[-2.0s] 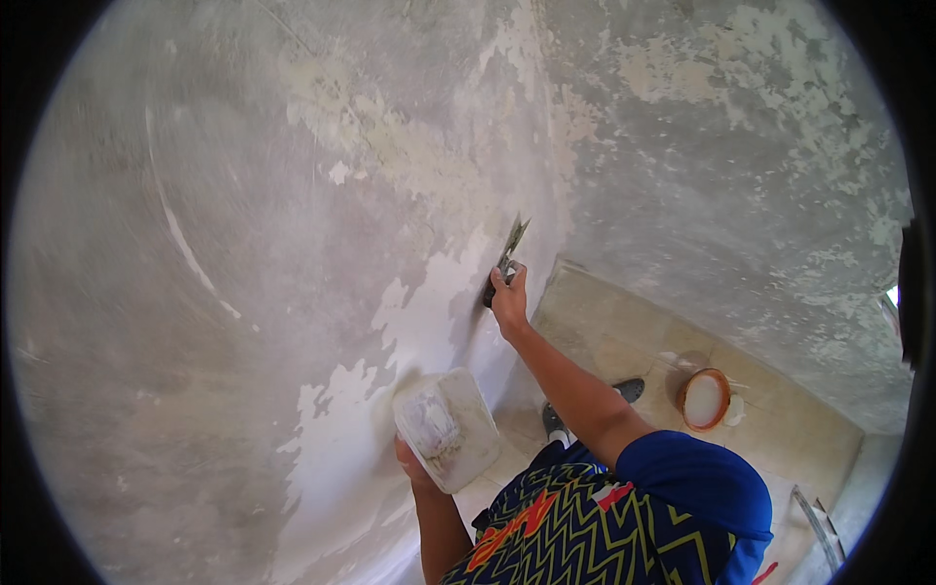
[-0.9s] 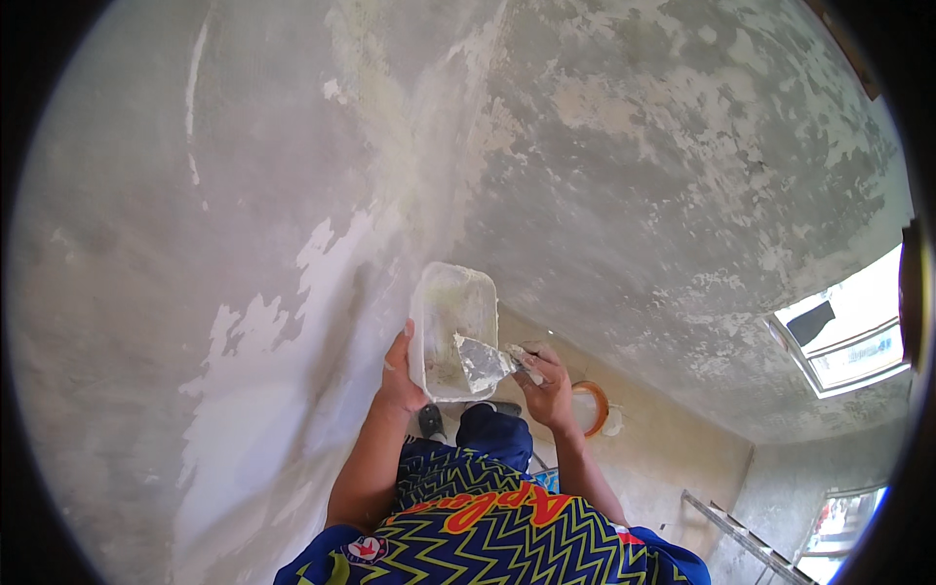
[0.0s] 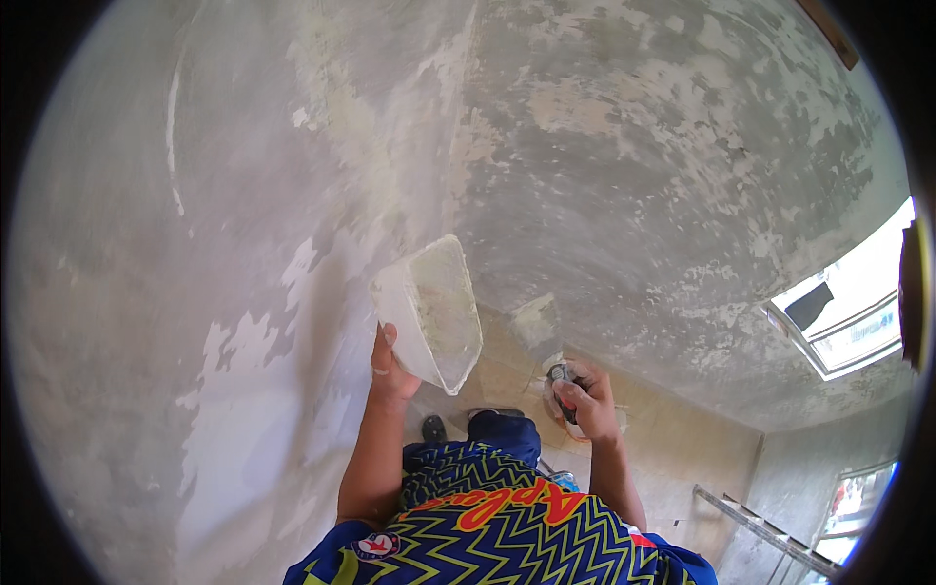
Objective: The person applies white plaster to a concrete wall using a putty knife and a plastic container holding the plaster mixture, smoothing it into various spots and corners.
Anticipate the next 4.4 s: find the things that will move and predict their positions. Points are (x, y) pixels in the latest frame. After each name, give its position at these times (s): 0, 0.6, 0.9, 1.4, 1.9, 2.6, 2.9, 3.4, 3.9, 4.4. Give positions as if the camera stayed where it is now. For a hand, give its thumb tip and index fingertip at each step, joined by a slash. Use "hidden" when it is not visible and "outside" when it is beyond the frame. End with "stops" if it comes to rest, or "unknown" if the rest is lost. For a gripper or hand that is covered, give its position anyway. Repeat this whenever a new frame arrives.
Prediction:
putty knife with black and red handle: (553, 360) (508, 354) (492, 338) (484, 303) (437, 289) (367, 283) (386, 289) (409, 266) (390, 259) (413, 278)
translucent plastic plaster container: (430, 314) (435, 333) (429, 345) (402, 341) (381, 321) (332, 360) (323, 375) (325, 363) (325, 355) (329, 347)
left hand: (386, 322)/(410, 294) (399, 348)/(405, 308) (394, 350)/(408, 318) (368, 338)/(380, 316) (332, 316)/(354, 299) (284, 358)/(295, 322) (278, 388)/(289, 352) (295, 371)/(301, 340) (285, 371)/(298, 321) (288, 356)/(306, 315)
right hand: (560, 382)/(555, 383) (512, 374)/(509, 384) (499, 358)/(493, 363) (488, 318)/(480, 319) (438, 315)/(433, 304) (354, 337)/(369, 295) (382, 340)/(394, 299) (402, 279)/(402, 284) (377, 281)/(391, 266) (401, 298)/(405, 289)

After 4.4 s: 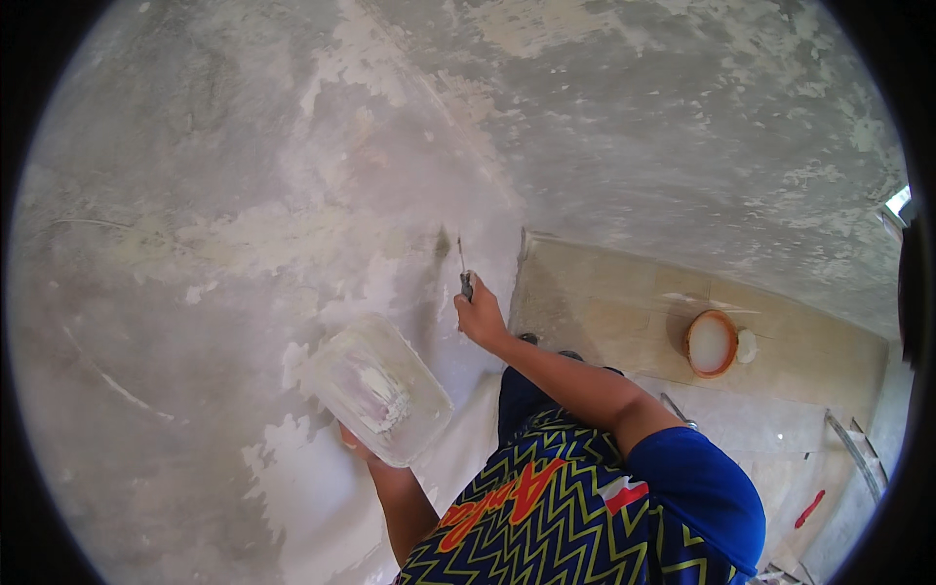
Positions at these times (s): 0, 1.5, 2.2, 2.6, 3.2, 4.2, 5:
putty knife with black and red handle: (464, 272) (444, 264) (463, 269) (435, 271) (461, 281) (466, 264) (468, 286)
translucent plastic plaster container: (376, 390) (375, 410) (378, 399) (380, 411) (380, 392) (383, 388) (396, 385)
left hand: (337, 415)/(349, 367) (348, 404)/(372, 363) (351, 393)/(382, 354) (351, 403)/(378, 366) (359, 382)/(386, 347) (351, 387)/(376, 353) (355, 389)/(377, 356)
right hand: (455, 299)/(460, 285) (431, 294)/(444, 292) (460, 295)/(469, 286) (425, 300)/(440, 299) (456, 316)/(463, 292) (453, 298)/(470, 273) (460, 322)/(474, 286)

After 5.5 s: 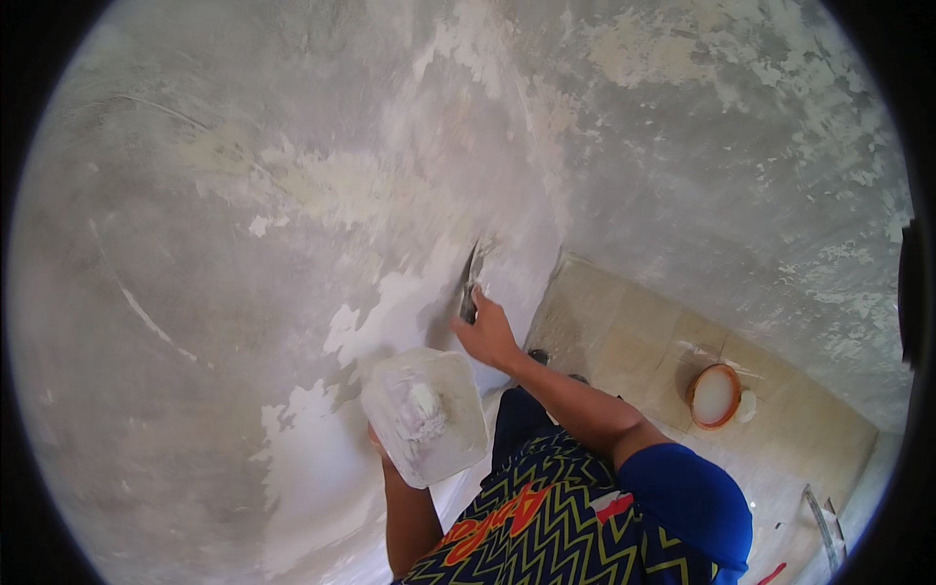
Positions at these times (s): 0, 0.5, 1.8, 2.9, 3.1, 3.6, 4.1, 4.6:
putty knife with black and red handle: (472, 279) (543, 304) (504, 275) (469, 323) (507, 321) (645, 300) (633, 309) (588, 312)
translucent plastic plaster container: (426, 417) (449, 375) (425, 407) (431, 437) (459, 387) (529, 302) (532, 302) (520, 312)
left hand: (374, 398)/(399, 365) (387, 362)/(429, 326) (371, 405)/(404, 378) (380, 430)/(408, 405) (403, 378)/(436, 358) (466, 292)/(508, 275) (468, 298)/(514, 274) (460, 312)/(490, 279)
right hand: (460, 318)/(477, 290) (534, 334)/(538, 327) (503, 299)/(505, 300) (468, 364)/(480, 326) (529, 353)/(517, 322) (647, 345)/(638, 314) (633, 339)/(622, 323) (597, 338)/(592, 355)

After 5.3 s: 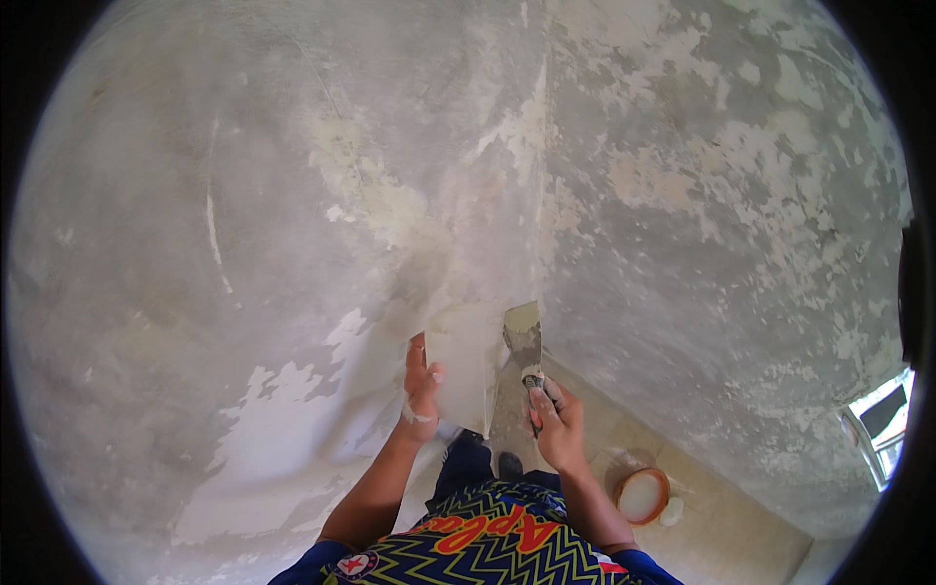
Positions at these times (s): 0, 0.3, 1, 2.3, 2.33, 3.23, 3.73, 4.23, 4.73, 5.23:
putty knife with black and red handle: (529, 369) (529, 367) (544, 365) (533, 365) (531, 365) (537, 364) (547, 370) stops
translucent plastic plaster container: (464, 366) (459, 368) (490, 382) (478, 376) (475, 376) (488, 382) (492, 372) (489, 370) (487, 390) (494, 397)
left hand: (440, 371)/(437, 330) (430, 372)/(429, 334) (456, 377)/(462, 343) (441, 364)/(453, 341) (438, 361)/(452, 339) (456, 374)/(461, 340) (443, 352)/(482, 343) (441, 337)/(485, 333) (449, 356)/(470, 331) (457, 364)/(482, 341)
right hand: (537, 390)/(527, 398) (536, 391)/(526, 401) (548, 389)/(538, 397) (536, 386)/(532, 378) (535, 387)/(532, 378) (538, 389)/(539, 371) (551, 391)/(546, 392) (548, 401)/(543, 397) (543, 396)/(538, 406) (552, 393)/(545, 405)

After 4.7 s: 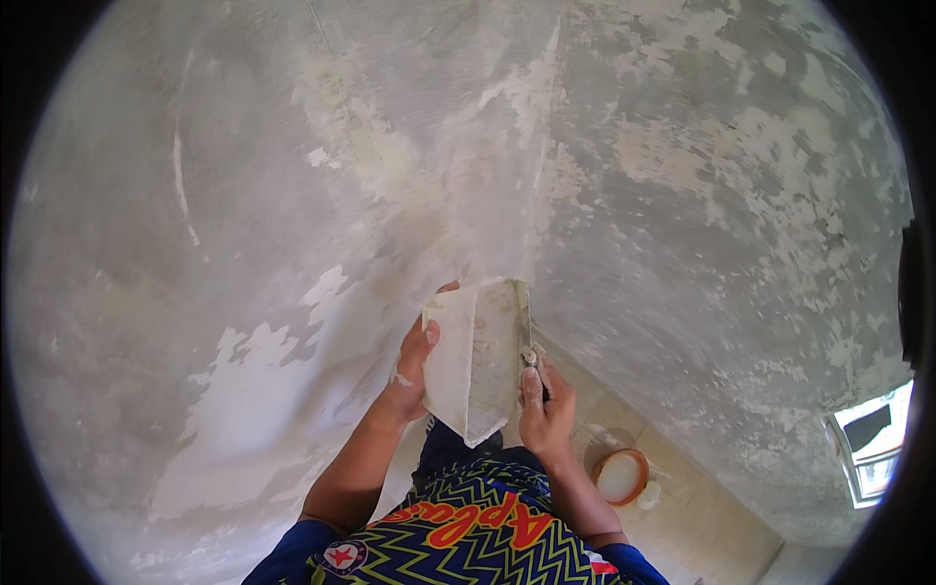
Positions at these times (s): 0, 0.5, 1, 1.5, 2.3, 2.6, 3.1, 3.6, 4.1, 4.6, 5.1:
putty knife with black and red handle: (529, 351) (536, 347) (540, 360) (525, 348) (538, 340) (543, 353) (541, 344) (519, 335) (528, 345) (623, 379) (598, 433)
translucent plastic plaster container: (474, 360) (481, 368) (482, 338) (471, 367) (483, 343) (488, 336) (485, 358) (462, 364) (467, 350) (512, 320) (555, 332)
left hand: (435, 321)/(458, 295) (443, 330)/(471, 307) (435, 303)/(481, 302) (423, 329)/(455, 304) (428, 311)/(476, 304) (435, 300)/(483, 297) (451, 322)/(468, 291) (415, 326)/(448, 296) (413, 316)/(458, 307) (459, 281)/(508, 268) (503, 301)/(552, 266)
right hand: (533, 370)/(527, 380) (543, 367)/(534, 379) (544, 378)/(539, 384) (530, 368)/(529, 376) (542, 365)/(539, 351) (548, 372)/(541, 386) (542, 369)/(535, 366) (520, 348)/(507, 346) (539, 362)/(523, 363) (612, 407)/(619, 380) (583, 466)/(601, 446)

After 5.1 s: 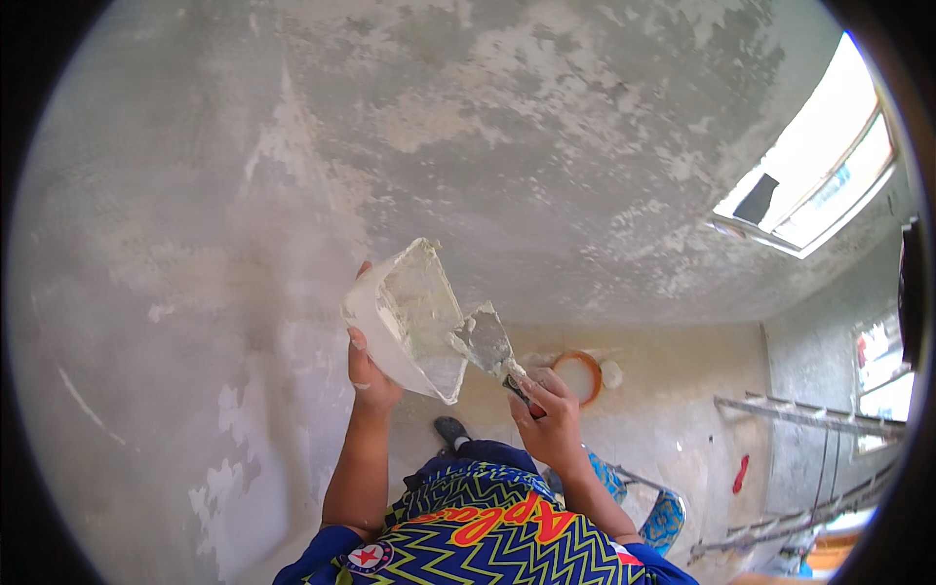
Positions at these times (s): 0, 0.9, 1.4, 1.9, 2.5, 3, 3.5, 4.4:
putty knife with black and red handle: (505, 367) (584, 371) (573, 371) (596, 366) (585, 395) (531, 413) (531, 415) (558, 388)
translucent plastic plaster container: (408, 320) (470, 387) (514, 361) (503, 338) (483, 356) hidden hidden (517, 359)
left hand: (350, 327)/(373, 271) (407, 377)/(446, 347) (479, 352)/(478, 311) (454, 338)/(468, 301) (407, 378)/(432, 286) unknown
right hand: (515, 399)/(514, 375) (577, 400)/(594, 373) (580, 401)/(583, 368) (606, 396)/(607, 365) (607, 420)/(607, 389) (557, 435)/(546, 413) (550, 441)/(550, 409) (569, 418)/(578, 386)

